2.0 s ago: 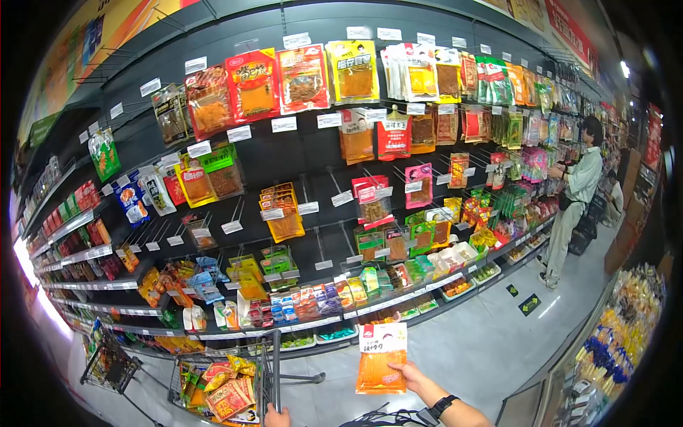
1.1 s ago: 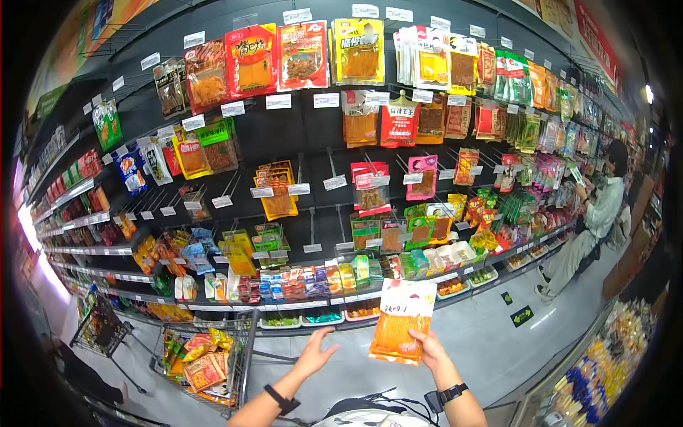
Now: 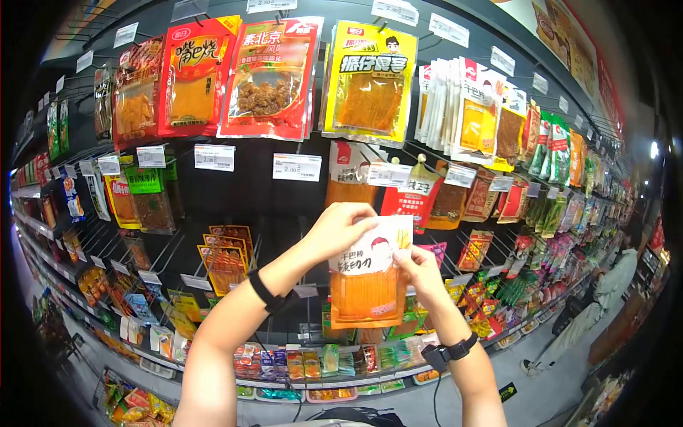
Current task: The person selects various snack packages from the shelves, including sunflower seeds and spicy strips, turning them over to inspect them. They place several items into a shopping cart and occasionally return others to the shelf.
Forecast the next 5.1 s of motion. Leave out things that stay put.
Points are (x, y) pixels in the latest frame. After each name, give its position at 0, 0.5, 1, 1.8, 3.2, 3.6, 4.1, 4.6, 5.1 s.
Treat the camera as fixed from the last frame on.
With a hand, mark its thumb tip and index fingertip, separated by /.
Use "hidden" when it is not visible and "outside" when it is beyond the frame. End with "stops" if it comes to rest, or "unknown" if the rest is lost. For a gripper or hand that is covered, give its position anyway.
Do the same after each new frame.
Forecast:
orange and white spicy strip packet: (369, 272) (372, 229) (365, 219) (370, 206) (365, 210) stops
shopping cart of snacks: (137, 404) (137, 404) hidden hidden outside outside outside outside outside
left hand: (375, 224)/(373, 222) (371, 177)/(376, 167) (384, 176)/(381, 168) (365, 196)/(364, 173) outside outside unknown
right hand: (396, 256)/(390, 254) (400, 207)/(393, 209) (402, 196)/(393, 201) (416, 211)/(416, 195) outside outside outside outside outside/(497, 424)

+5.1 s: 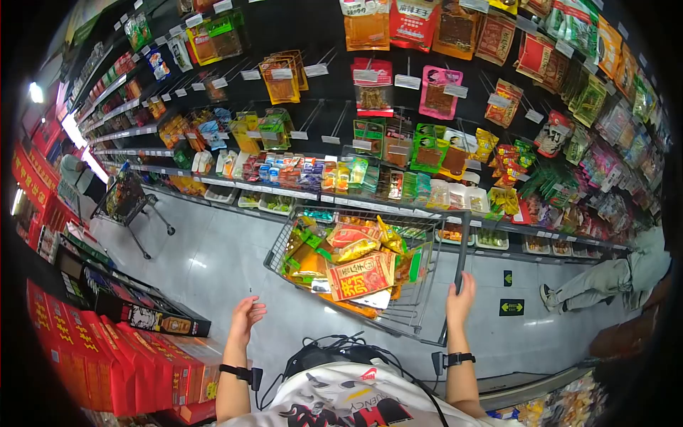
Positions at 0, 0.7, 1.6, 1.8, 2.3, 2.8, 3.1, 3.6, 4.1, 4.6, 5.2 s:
shopping cart of snacks: (361, 267) (438, 303) (438, 303) (438, 303) (438, 303) (438, 303) (438, 303) (438, 303) (443, 304) (436, 274) (397, 253)
red and tan sunflower seed bag: (360, 276) (399, 292) (423, 297) (428, 298) (479, 346) (471, 287) (439, 264) (394, 229) (401, 251) (439, 295) (465, 278)
left hand: (250, 301)/(257, 299) (245, 310)/(250, 311) (281, 233)/(288, 236) (315, 236)/(319, 241) (347, 274)/(348, 278) (435, 309)/(439, 309) (427, 274)/(430, 266) (385, 244)/(392, 231) (392, 264)/(398, 253) (441, 314)/(443, 293) (462, 296)/(462, 279)
right hand: (451, 286)/(462, 274) (414, 289)/(430, 286) (417, 310)/(426, 311) (418, 327)/(424, 332) (480, 362)/(481, 366) (482, 319)/(487, 310) (445, 305)/(449, 291) (501, 341)/(517, 337) (511, 366)/(516, 361) (523, 325)/(531, 315) (498, 296)/(505, 285)

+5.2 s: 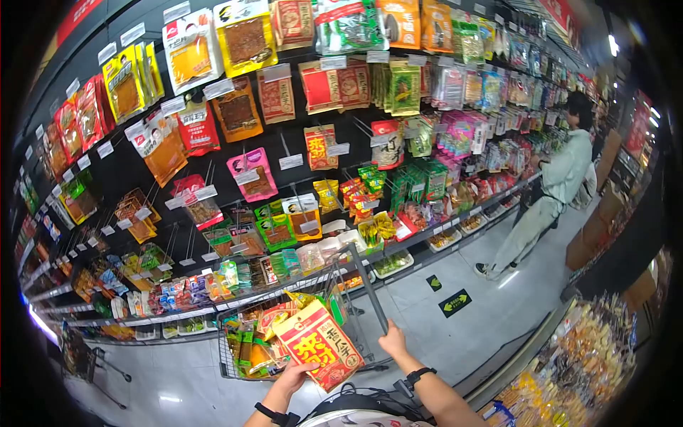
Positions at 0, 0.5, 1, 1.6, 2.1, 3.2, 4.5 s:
shopping cart of snacks: (288, 333) (256, 333) stops
red and tan sunflower seed bag: (318, 346) (317, 315) (367, 302) (419, 250) (372, 199) (346, 159) (326, 159)
red and tan sunflower seed bag: (341, 358) (341, 358) (341, 358) (341, 358) (341, 358) (341, 358) (258, 318)
left hand: (317, 365)/(315, 349) (319, 338)/(316, 322) (371, 326)/(357, 315) (412, 266)/(404, 259) (368, 209)/(359, 207) (342, 173)/(334, 173) (253, 308)/(254, 309)
right hand: (385, 335)/(389, 321) (348, 348)/(346, 347) (403, 321)/(395, 324) (428, 258)/(415, 255) (382, 210)/(379, 208) (354, 169)/(351, 168) (335, 162)/(335, 160)

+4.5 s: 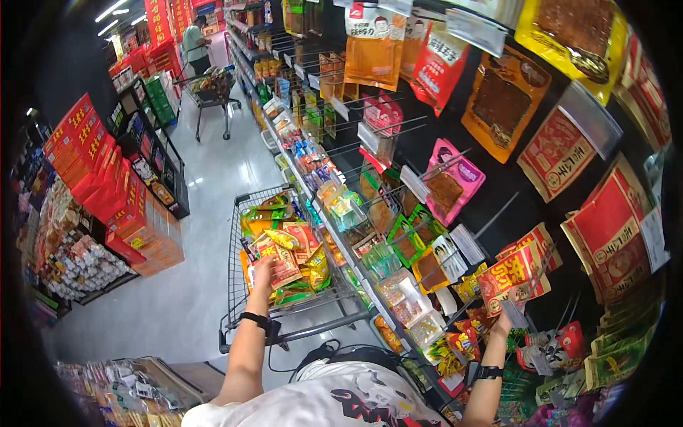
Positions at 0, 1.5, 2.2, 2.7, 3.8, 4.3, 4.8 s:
red and tan sunflower seed bag: (276, 262) (274, 262) (366, 278) (457, 329) (474, 315) (488, 301) (507, 285)
left hand: (274, 257)/(277, 257) (278, 259)/(277, 257) (369, 306)/(365, 284) (449, 344)/(456, 323) (467, 325)/(470, 312) (413, 302)/(420, 292) (293, 238)/(294, 234)
right hand: (511, 292)/(515, 290) (466, 340)/(457, 343) (435, 338)/(436, 321) (474, 346)/(479, 335) (489, 332)/(497, 322) (495, 316)/(506, 307) (509, 291)/(515, 288)

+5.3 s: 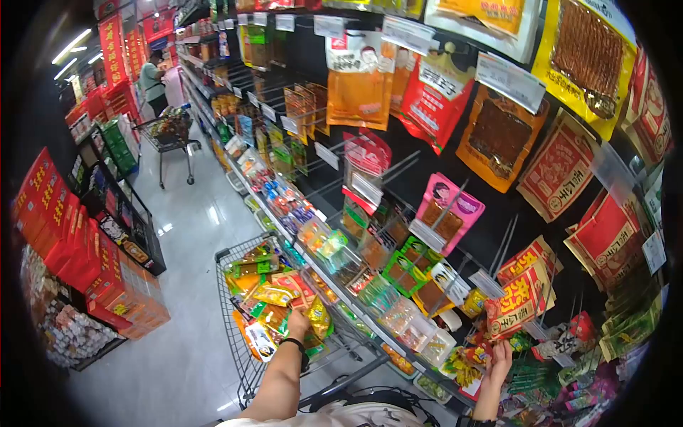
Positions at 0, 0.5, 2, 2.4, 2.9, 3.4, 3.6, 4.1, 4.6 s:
small yellow snack bag: (317, 317) (296, 317) (466, 422) (468, 422) (462, 424) (453, 405) (449, 393) (436, 375) (446, 361)
left hand: (307, 315)/(305, 309) (289, 327)/(283, 322) outside/(477, 419) (476, 426)/(480, 417) outside/(473, 419) (466, 414)/(465, 401) (463, 392)/(460, 384) (448, 366)/(445, 367) (454, 352)/(453, 352)
right hand: (499, 347)/(505, 340) (440, 347)/(435, 343) outside/(476, 420) outside/(479, 419) outside/(470, 421) (485, 398)/(478, 396) (475, 390)/(469, 388) (460, 378)/(456, 375) (465, 366)/(462, 364)

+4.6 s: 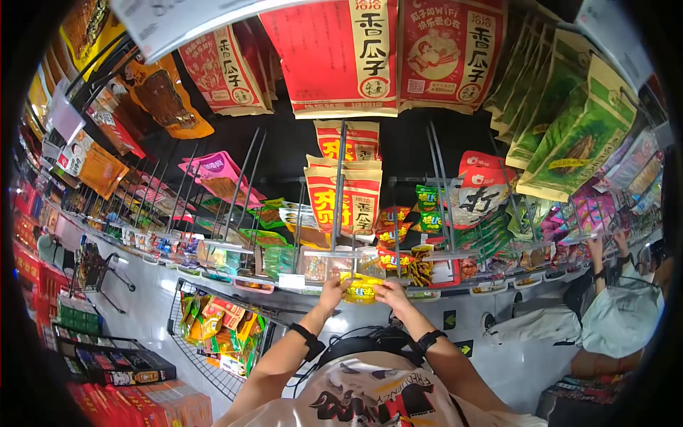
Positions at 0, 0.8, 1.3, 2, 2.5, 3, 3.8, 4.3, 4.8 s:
small yellow snack bag: (361, 288) (356, 279) (351, 278) (356, 273) (354, 269) (354, 269) (354, 269) (354, 269) hidden
green and gold snack packet: (210, 325) (210, 325) (210, 325) (210, 325) (210, 325) (210, 325) (218, 336) (237, 319) (351, 296)
left hand: (350, 281)/(353, 280) (344, 273)/(347, 275) (340, 271)/(343, 270) (342, 268)/(344, 267) (339, 279)/(334, 268) (223, 335)/(228, 329) (218, 354)/(221, 356) (200, 345)/(204, 334) (327, 320)/(338, 309)
right hand: (375, 287)/(373, 286) (366, 289)/(374, 272) (370, 298)/(371, 286) (373, 307)/(370, 301) (369, 310)/(364, 308) (346, 313)/(344, 312) (334, 327)/(333, 325) (342, 321)/(340, 316) (395, 342)/(386, 326)

